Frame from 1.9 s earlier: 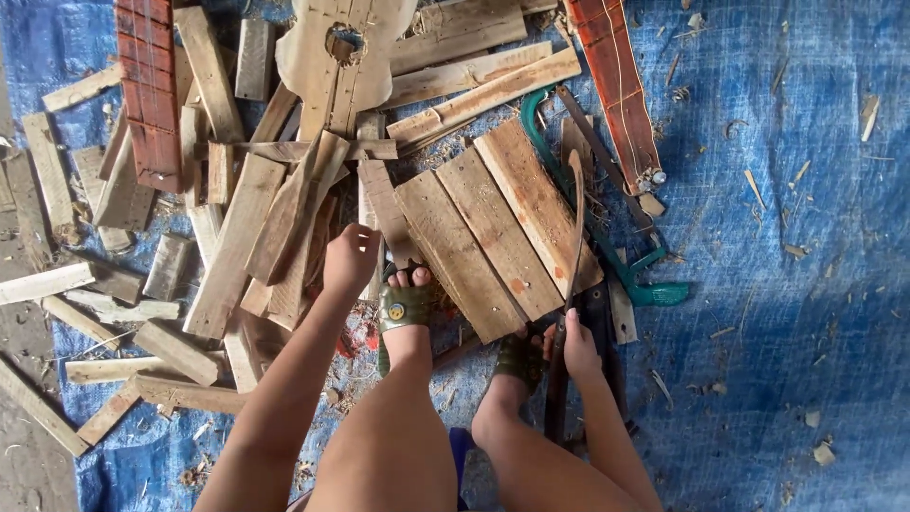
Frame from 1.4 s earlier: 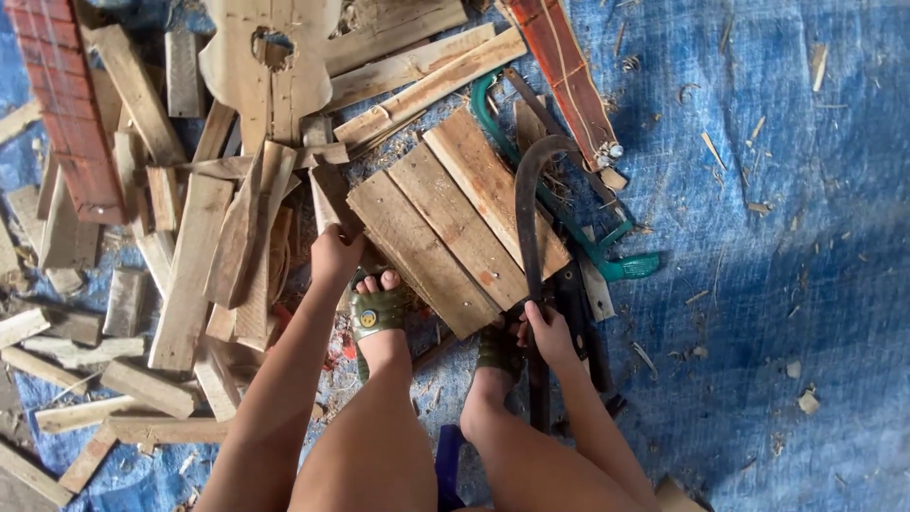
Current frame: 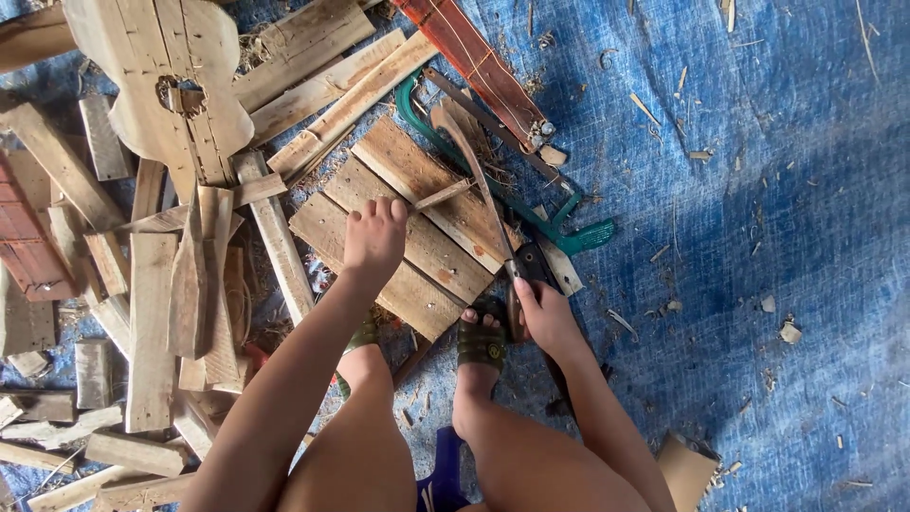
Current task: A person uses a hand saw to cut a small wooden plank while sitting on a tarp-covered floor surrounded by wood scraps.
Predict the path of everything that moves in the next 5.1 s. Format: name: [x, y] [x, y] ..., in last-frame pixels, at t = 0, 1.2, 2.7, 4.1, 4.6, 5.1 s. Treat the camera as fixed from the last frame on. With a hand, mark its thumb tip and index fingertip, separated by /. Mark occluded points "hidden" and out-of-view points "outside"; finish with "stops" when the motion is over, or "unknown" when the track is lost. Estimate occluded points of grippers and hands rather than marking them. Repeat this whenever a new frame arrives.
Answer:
curved billhook machete: [510, 260] [568, 250] [496, 260] [585, 254] [500, 260] [513, 253]
right hand: [521, 279]/[518, 301] [555, 280]/[542, 302] [507, 278]/[500, 311] [567, 286]/[561, 296] [506, 276]/[501, 301] [518, 280]/[516, 309]

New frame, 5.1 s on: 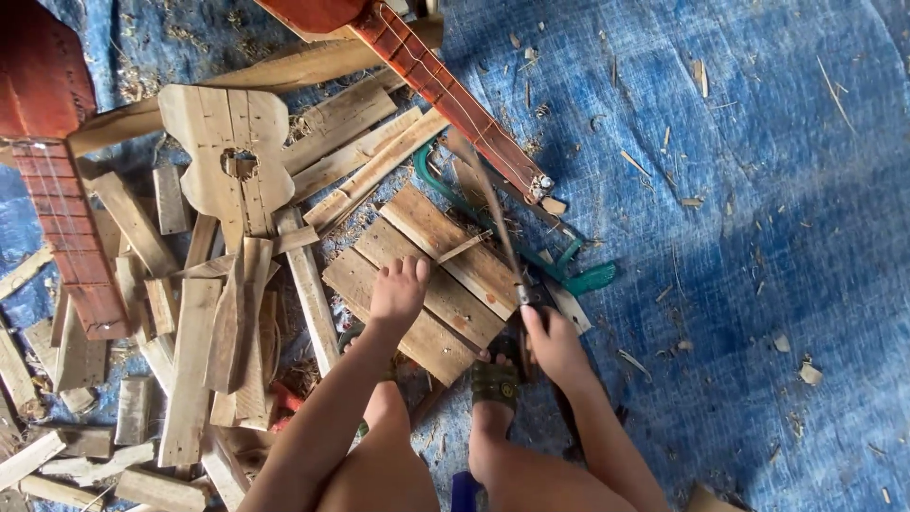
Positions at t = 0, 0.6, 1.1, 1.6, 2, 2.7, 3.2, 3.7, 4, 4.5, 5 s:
curved billhook machete: [520, 284] [510, 296] [558, 286] [507, 296] [521, 287] [503, 296] [557, 270] [502, 298] [511, 284] [502, 297] [509, 285]
right hand: [526, 310]/[525, 338] [517, 316]/[519, 336] [549, 314]/[542, 333] [515, 319]/[521, 349] [532, 309]/[524, 342] [512, 315]/[511, 349] [546, 299]/[546, 306] [510, 314]/[506, 345] [517, 307]/[513, 334] [509, 319]/[511, 342] [512, 305]/[508, 334]

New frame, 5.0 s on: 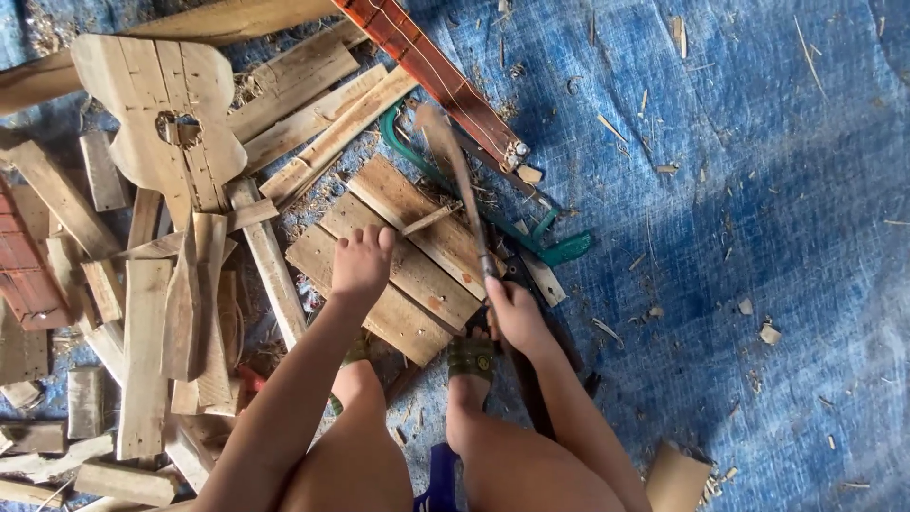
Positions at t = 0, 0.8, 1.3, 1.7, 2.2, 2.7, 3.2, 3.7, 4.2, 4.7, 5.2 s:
curved billhook machete: [486, 256] [476, 264] [520, 247] [483, 277] [493, 257] [477, 258] [489, 255] [483, 268] [483, 273] [491, 276] [494, 271]
left hand: [380, 249]/[382, 241] [382, 248]/[383, 242] [382, 247]/[383, 243] [385, 249]/[384, 245] [383, 251]/[384, 245] [385, 251]/[386, 247] [384, 251]/[386, 245] [383, 252]/[387, 247] [385, 251]/[387, 248] [415, 274]/[388, 241] [406, 262]/[398, 234]
right hand: [490, 277]/[486, 307] [485, 281]/[477, 316] [511, 277]/[510, 284] [488, 291]/[494, 310] [500, 284]/[505, 302] [486, 282]/[495, 306] [497, 277]/[496, 302] [491, 290]/[499, 311] [497, 289]/[488, 327] [508, 290]/[489, 327] [508, 290]/[491, 324]

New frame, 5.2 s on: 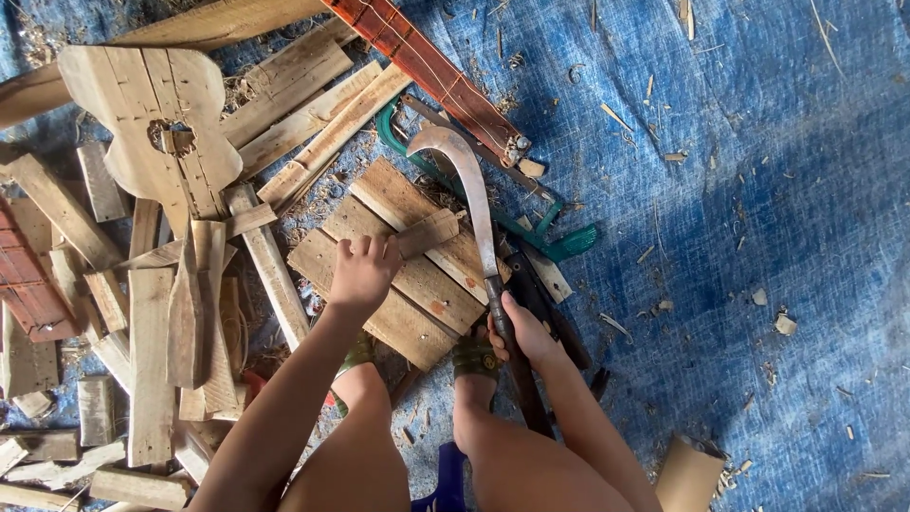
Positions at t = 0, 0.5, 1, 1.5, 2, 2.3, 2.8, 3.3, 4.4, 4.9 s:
small wooden plank: [412, 240] [409, 233] [405, 227] [404, 224] [406, 231] [399, 229] stops
curved billhook machete: [491, 273] [488, 278] [480, 277] [487, 257] [482, 273] [512, 246] [480, 268] [510, 244] [483, 242] [469, 261]
left hand: [401, 266]/[392, 237] [396, 258]/[388, 242] [388, 250]/[377, 242] [386, 247]/[378, 242] [383, 244]/[379, 240] [377, 249]/[374, 245] stops
right hand: [505, 293]/[488, 327] [498, 298]/[488, 331] [487, 299]/[485, 318] [497, 285]/[504, 293] [496, 283]/[484, 324] [511, 278]/[512, 285] [489, 283]/[488, 307] [508, 271]/[517, 272] [498, 269]/[501, 282] [484, 274]/[473, 314]

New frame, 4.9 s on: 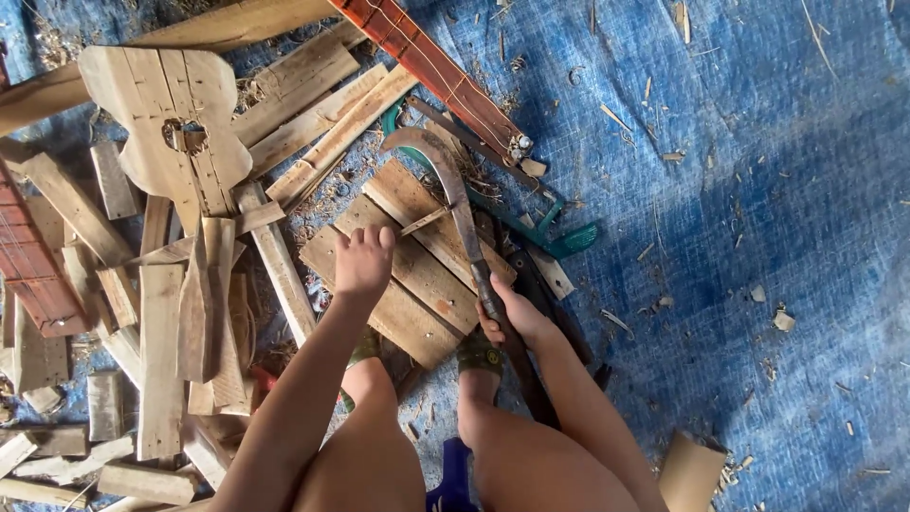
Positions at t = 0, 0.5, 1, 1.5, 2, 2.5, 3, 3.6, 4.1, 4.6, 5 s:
curved billhook machete: [478, 260] [477, 256] [476, 262] [485, 264] [484, 267] [483, 275] [487, 260] [480, 259] [512, 231] [480, 264] [510, 231]
right hand: [492, 273]/[481, 313] [488, 276]/[495, 296] [489, 274]/[474, 314] [492, 287]/[502, 309] [492, 289]/[496, 307] [487, 287]/[507, 303] [492, 284]/[499, 320] [484, 275]/[490, 308] [511, 263]/[518, 270] [491, 275]/[484, 314] [510, 261]/[507, 279]

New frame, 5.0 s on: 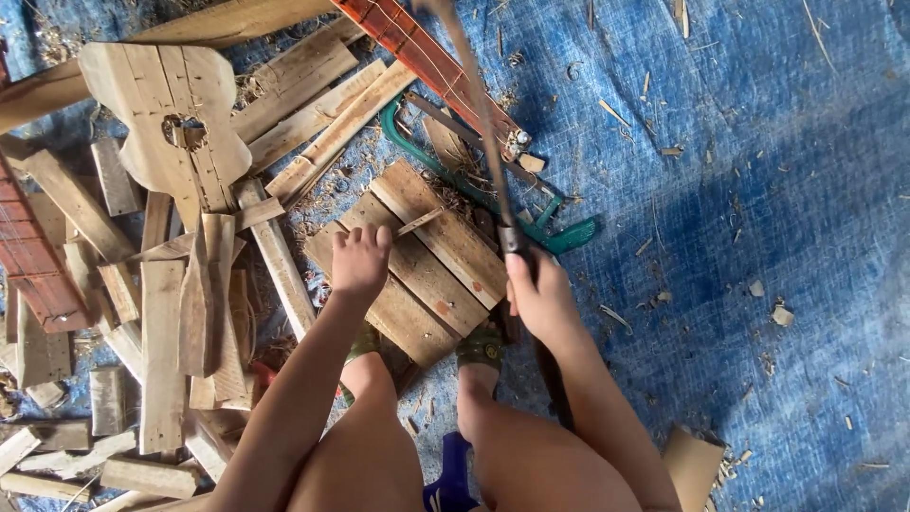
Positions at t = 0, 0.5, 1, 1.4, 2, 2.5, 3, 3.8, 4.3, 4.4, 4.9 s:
curved billhook machete: [509, 228] [476, 268] [511, 230] [477, 263] [488, 260] [485, 268] [467, 266] [481, 267] [482, 265] [489, 258] [481, 253]
left hand: [380, 249]/[380, 246] [384, 252]/[379, 248] [385, 253]/[378, 247] [383, 250]/[378, 246] [391, 259]/[369, 246] [393, 265]/[368, 231] [392, 264]/[368, 231] [397, 259]/[389, 248] [391, 259]/[385, 244] [390, 258]/[384, 244] [382, 258]/[382, 245]
right hand: [509, 258]/[506, 275] [481, 282]/[488, 313] [510, 262]/[514, 271] [482, 283]/[489, 309] [492, 281]/[489, 314] [491, 285]/[488, 321] [475, 288]/[478, 332] [483, 287]/[482, 323] [491, 285]/[495, 307] [495, 283]/[499, 300] [486, 283]/[496, 296]

